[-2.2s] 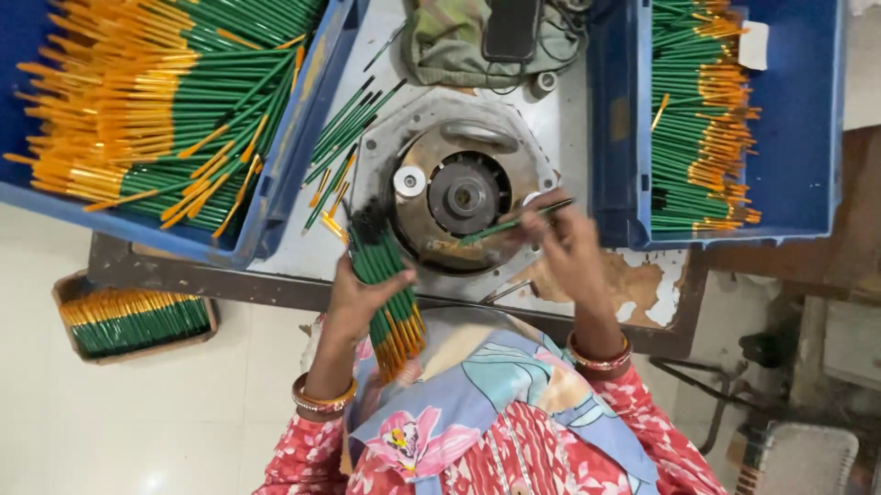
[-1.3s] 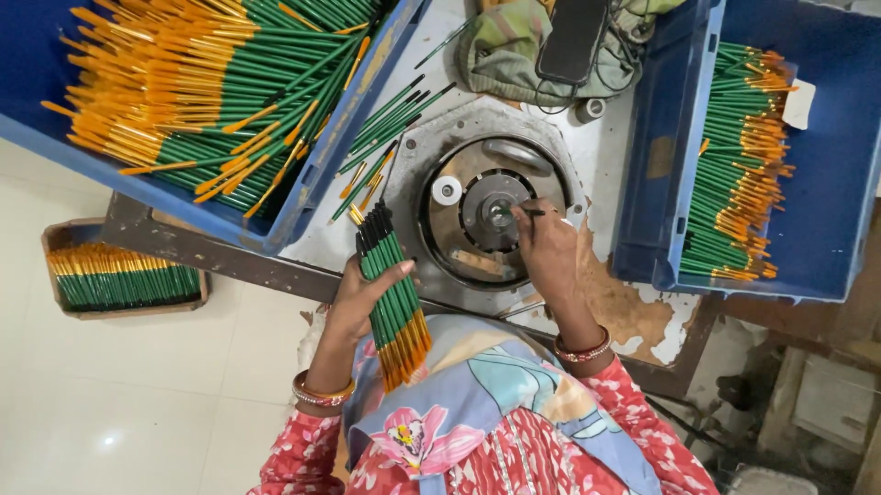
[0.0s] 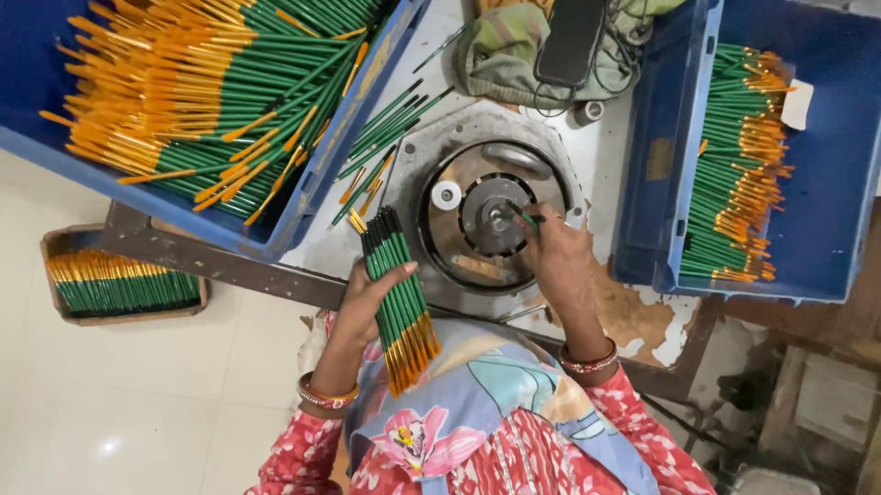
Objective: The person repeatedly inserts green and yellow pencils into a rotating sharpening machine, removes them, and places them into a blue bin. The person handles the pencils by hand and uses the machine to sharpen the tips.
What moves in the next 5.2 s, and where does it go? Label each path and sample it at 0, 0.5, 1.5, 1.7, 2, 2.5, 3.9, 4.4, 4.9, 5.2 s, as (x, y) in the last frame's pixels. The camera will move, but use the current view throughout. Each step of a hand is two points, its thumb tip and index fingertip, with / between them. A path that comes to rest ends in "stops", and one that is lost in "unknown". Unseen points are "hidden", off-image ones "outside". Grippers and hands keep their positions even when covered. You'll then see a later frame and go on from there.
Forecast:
large bundle of green and yellow brushes: (398, 300) (406, 300) (404, 293) (404, 296) (422, 289) (403, 294) (397, 302) (399, 298) (399, 294) (398, 288)
small bunch of green and yellow brushes: (527, 219) (561, 238) (526, 221) (521, 217) (484, 272) (527, 224) (522, 227) (517, 220) (586, 246) (535, 225)
left hand: (410, 267)/(404, 258) (431, 291)/(419, 265) (416, 268)/(410, 258) (419, 277)/(415, 267) (448, 298)/(437, 259) (419, 267)/(410, 255) (415, 278)/(407, 259) (417, 281)/(412, 271) (429, 286)/(418, 260) (412, 277)/(407, 264)
right hand: (522, 221)/(529, 212) (536, 233)/(539, 226) (522, 229)/(530, 208) (522, 225)/(528, 210) (495, 266)/(505, 248) (532, 236)/(530, 212) (525, 233)/(533, 204) (516, 230)/(524, 211) (557, 243)/(562, 235) (540, 237)/(553, 215)

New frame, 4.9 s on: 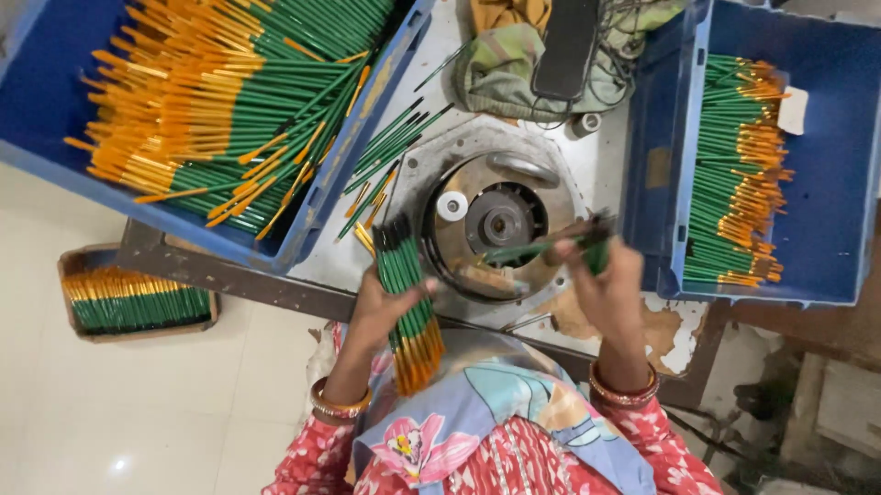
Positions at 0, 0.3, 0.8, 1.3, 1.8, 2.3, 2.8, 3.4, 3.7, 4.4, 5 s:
large bundle of green and yellow brushes: (406, 302) (405, 297) (407, 298) (443, 292) (407, 295) (400, 295) (412, 298) (403, 291) (403, 300) (394, 307) (402, 296)
small bunch of green and yellow brushes: (589, 249) (538, 230) (530, 231) (511, 279) (526, 232) (522, 229) (550, 266) (525, 233) (521, 234) (614, 258) (520, 233)
left hand: (435, 294)/(423, 268) (418, 285)/(413, 273) (422, 278)/(415, 264) (457, 312)/(451, 279) (425, 279)/(419, 258) (417, 284)/(410, 274) (446, 301)/(438, 280) (425, 281)/(418, 272) stops
right hand: (561, 247)/(565, 239) (544, 242)/(555, 219) (524, 239)/(533, 219) (511, 277)/(528, 269) (529, 244)/(527, 220) (516, 239)/(521, 212) (525, 262)/(529, 246) (529, 245)/(529, 217) (518, 244)/(529, 213) (572, 236)/(587, 229) (519, 238)/(525, 215)

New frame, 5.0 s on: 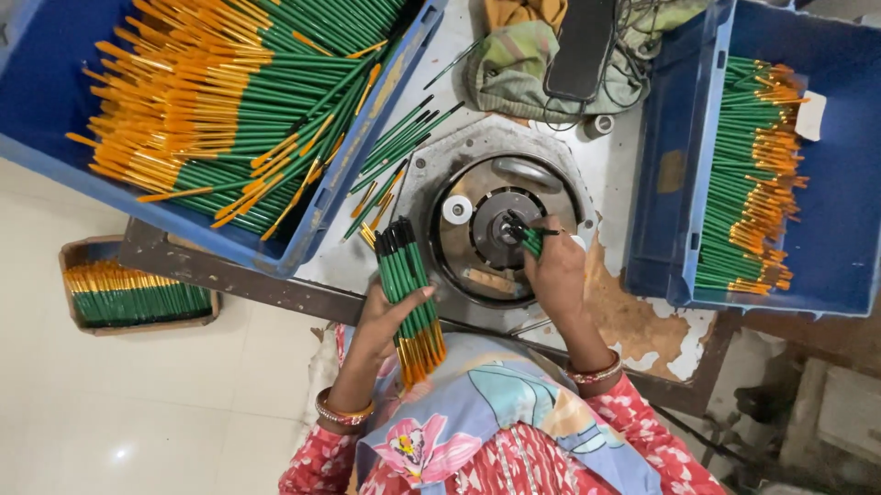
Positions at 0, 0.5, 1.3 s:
large bundle of green and yellow brushes: (409, 301) (430, 300) (405, 303)
small bunch of green and yellow brushes: (530, 239) (501, 291) (528, 240)
left hand: (428, 291)/(420, 279) (451, 319)/(445, 289) (425, 288)/(414, 273)
right hand: (528, 244)/(535, 222) (499, 288)/(505, 268) (527, 250)/(536, 226)

